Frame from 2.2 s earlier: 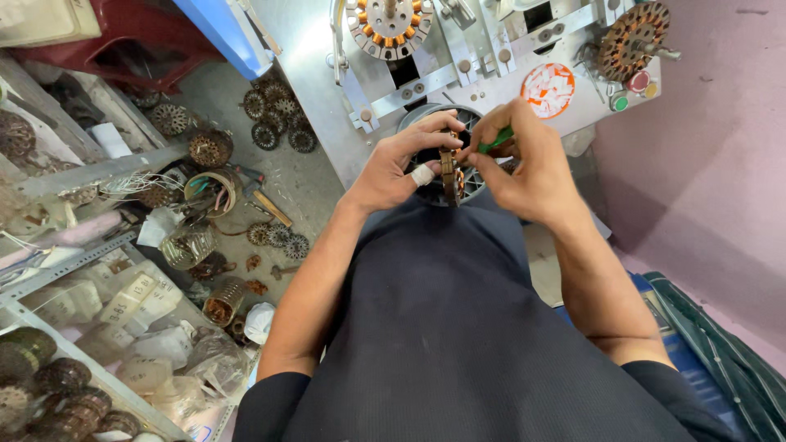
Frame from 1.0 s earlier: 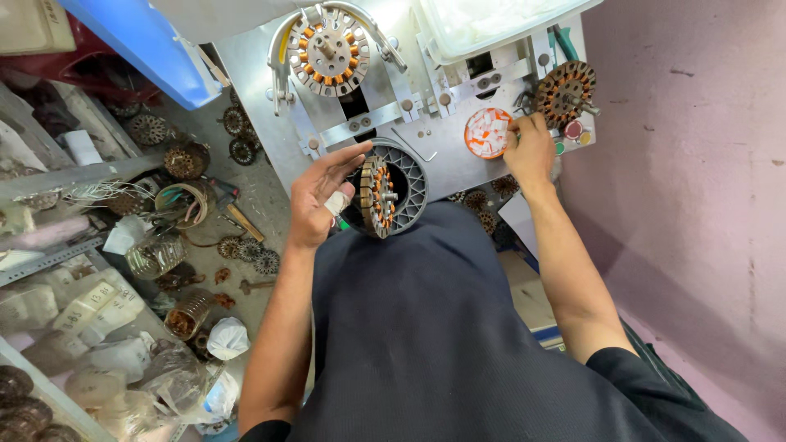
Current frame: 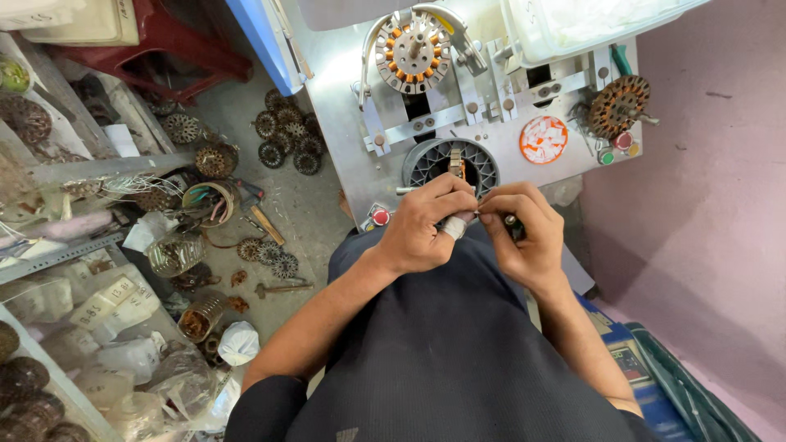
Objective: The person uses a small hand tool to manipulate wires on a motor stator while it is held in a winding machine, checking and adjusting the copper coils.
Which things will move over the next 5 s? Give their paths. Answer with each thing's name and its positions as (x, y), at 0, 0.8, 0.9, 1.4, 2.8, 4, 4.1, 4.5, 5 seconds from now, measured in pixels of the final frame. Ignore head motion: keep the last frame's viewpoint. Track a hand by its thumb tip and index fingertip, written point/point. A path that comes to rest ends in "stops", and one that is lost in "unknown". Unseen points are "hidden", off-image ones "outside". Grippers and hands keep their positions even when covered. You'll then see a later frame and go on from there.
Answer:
copper-wound motor stator with shaft: (457, 169) (449, 197) stops
green-handled screwdriver: (512, 223) (488, 219) (484, 222) (472, 222) (514, 180) (480, 195) (481, 189) (477, 196) (500, 177)
small white insulation piece: (476, 212) (462, 196) (460, 198) (457, 195) hidden hidden hidden hidden hidden
left hand: (461, 216)/(472, 208) (436, 204)/(461, 169) (438, 204)/(460, 174) (437, 199)/(459, 175) (436, 225)/(451, 157) (437, 197)/(455, 168) (437, 198)/(455, 167) (432, 199)/(455, 168) (431, 193)/(453, 169)
right hand: (486, 209)/(488, 205) (467, 203)/(470, 194) (465, 204)/(469, 196) (459, 207)/(460, 197) (498, 189)/(516, 161) (471, 192)/(483, 185) (471, 191)/(486, 184) (468, 194)/(474, 188) (475, 181)/(506, 165)

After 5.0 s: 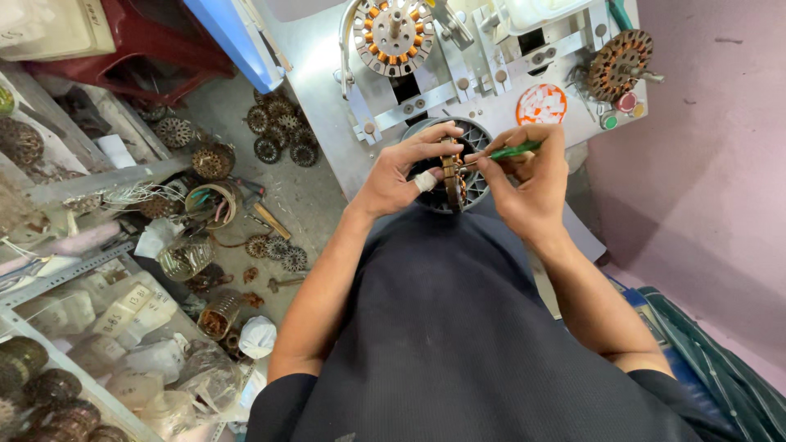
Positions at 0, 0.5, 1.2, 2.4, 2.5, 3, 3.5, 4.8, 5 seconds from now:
copper-wound motor stator with shaft: (452, 176) (455, 184) (452, 176) (460, 157) (455, 155) (455, 155) (455, 155) (459, 181) (458, 184)
green-handled screwdriver: (508, 152) (493, 149) (503, 169) (575, 121) (558, 148) (515, 208) (499, 202) (484, 204) (490, 187)
left hand: (437, 176)/(457, 148) (440, 181)/(457, 158) (441, 183)/(461, 150) (487, 183)/(484, 149) (490, 181)/(488, 155) (459, 193)/(455, 183) (448, 195)/(454, 182) (443, 184)/(461, 161) (442, 186)/(461, 163)
right hand: (482, 158)/(514, 138) (477, 163)/(494, 145) (497, 172)/(525, 167) (549, 113)/(553, 110) (533, 141)/(535, 135) (480, 187)/(478, 180) (474, 187)/(477, 180) (466, 192)/(466, 180) (469, 191)/(470, 182)

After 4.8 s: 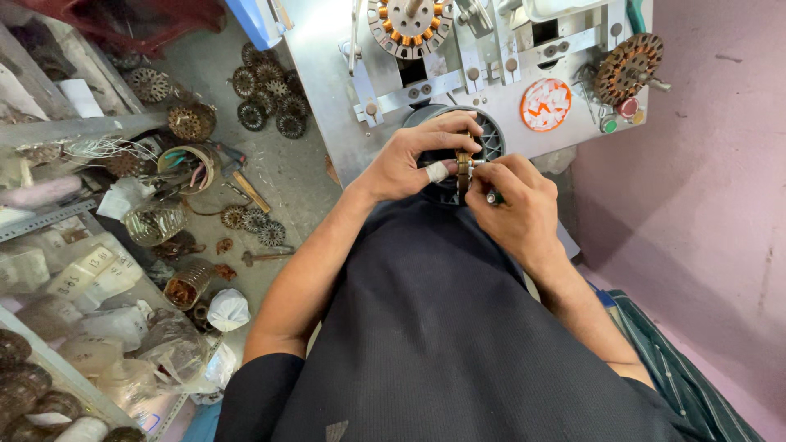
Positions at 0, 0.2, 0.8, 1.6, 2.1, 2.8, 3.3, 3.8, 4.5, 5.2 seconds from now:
copper-wound motor stator with shaft: (464, 168) (463, 172) (462, 171) (465, 165) (469, 162) (467, 165) (464, 170) (478, 161) (490, 157) (467, 131)
green-handled screwdriver: (493, 195) (499, 178) (511, 159) (546, 165) (508, 199) (526, 168) (519, 138) (612, 109) (606, 107) (600, 105)
left hand: (450, 170)/(474, 148) (450, 171)/(473, 149) (449, 180)/(475, 145) (475, 208)/(482, 119) (457, 171)/(485, 131) (452, 167)/(481, 137) (450, 165)/(475, 144) (458, 162)/(490, 135) (469, 163)/(504, 126) (494, 167)/(507, 150)
right hand: (475, 180)/(477, 168) (477, 179)/(479, 170) (474, 173)/(479, 163) (542, 160)/(567, 150) (493, 187)/(527, 204) (507, 162)/(544, 167) (497, 157)/(526, 141) (595, 95)/(587, 94) (596, 86)/(596, 81) (570, 103)/(582, 95)

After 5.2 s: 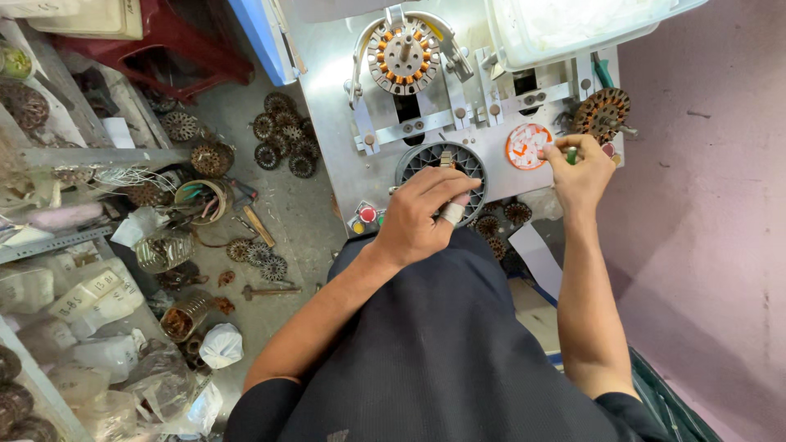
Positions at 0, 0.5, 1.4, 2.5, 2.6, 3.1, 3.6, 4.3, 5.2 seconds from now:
copper-wound motor stator with shaft: (447, 165) (447, 165) (428, 203) (426, 210) (427, 211) (427, 208) (423, 203) (435, 201) (430, 203)
green-handled screwdriver: (571, 155) (520, 238) (470, 231) (473, 199) (474, 195) (473, 197) (508, 201) (463, 236) (484, 174)
small white insulation piece: (542, 152) (478, 216) (445, 209) hidden hidden hidden hidden hidden hidden
left hand: (466, 199)/(475, 183) (467, 219)/(465, 206) (413, 207)/(429, 169) (419, 211)/(435, 184) (420, 210)/(435, 184) (413, 212)/(437, 179) (434, 241)/(438, 162) (428, 205)/(449, 178) (422, 202)/(442, 181)
right hand: (545, 152)/(555, 146) (491, 218)/(494, 212) (451, 216)/(456, 208) (444, 213)/(444, 202) (443, 213)/(445, 202) (442, 210)/(455, 195) (512, 195)/(531, 187) (451, 217)/(471, 245) (464, 189)/(492, 166)

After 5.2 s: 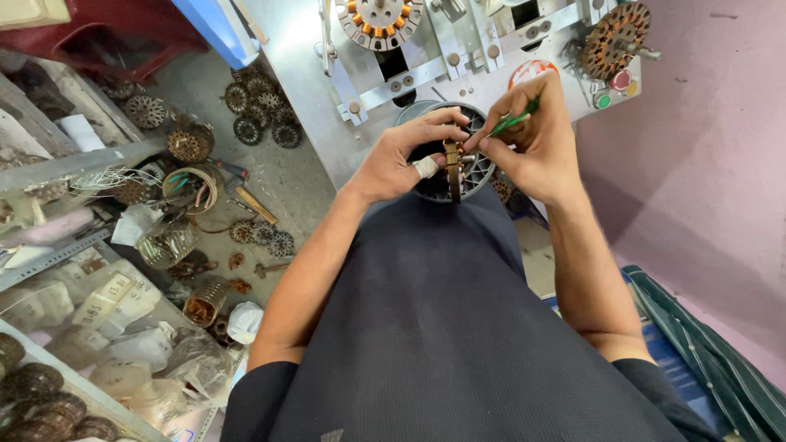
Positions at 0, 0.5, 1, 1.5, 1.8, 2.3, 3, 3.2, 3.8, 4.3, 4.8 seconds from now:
copper-wound motor stator with shaft: (453, 166) (448, 163) (460, 155) (465, 155) (473, 154) (451, 155) (451, 155) (440, 169) (441, 173) (440, 178) (435, 180)
green-handled screwdriver: (510, 120) (552, 137) (573, 100) (559, 99) (579, 94) (541, 157) (491, 177) (505, 179) (487, 189) (493, 164) (499, 150)
small white insulation piece: hidden hidden hidden hidden (561, 78) (493, 149) (460, 171) (471, 162) (460, 166) hidden hidden
left hand: (440, 163)/(461, 137) (434, 164)/(457, 125) (431, 151)/(454, 105) (436, 149)/(457, 108) (442, 143)/(457, 107) (493, 160)/(491, 140) (448, 179)/(450, 170) (431, 167)/(436, 131) (438, 176)/(456, 145) (437, 171)/(458, 145) (439, 179)/(456, 142)
right hand: (487, 142)/(519, 111) (527, 137)/(564, 133) (560, 101)/(562, 89) (545, 101)/(550, 90) (554, 92)/(561, 76) (505, 147)/(512, 140) (473, 172)/(475, 162) (479, 165)/(483, 159) (464, 173)/(467, 166) stops

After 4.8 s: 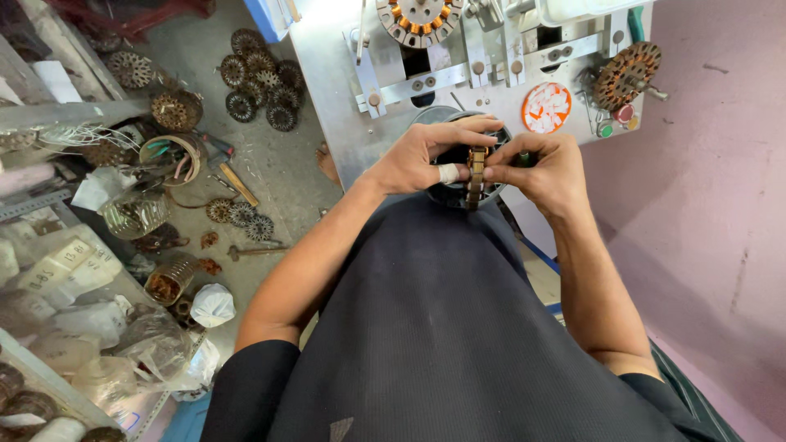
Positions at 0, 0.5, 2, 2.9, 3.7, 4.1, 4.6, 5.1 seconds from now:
copper-wound motor stator with shaft: (475, 174) (475, 168) (489, 163) (480, 167) (481, 167) stops
green-handled screwdriver: (524, 157) (531, 159) (524, 190) (544, 154) (555, 130) (559, 123) (572, 120) (550, 183)
small white insulation piece: hidden hidden hidden hidden hidden hidden (556, 115) (515, 160)
left hand: (464, 177)/(489, 143) (467, 210)/(493, 122) (466, 174)/(495, 141) (460, 167)/(489, 144) (456, 171)/(491, 144) (460, 169)/(492, 139) (467, 164)/(497, 134) (509, 161)/(509, 146)
right hand: (487, 175)/(494, 164) (509, 168)/(524, 138) (503, 177)/(532, 202) (515, 160)/(555, 144) (593, 109)/(584, 101) (547, 127)/(552, 122) (558, 116)/(561, 114) (516, 168)/(531, 159)

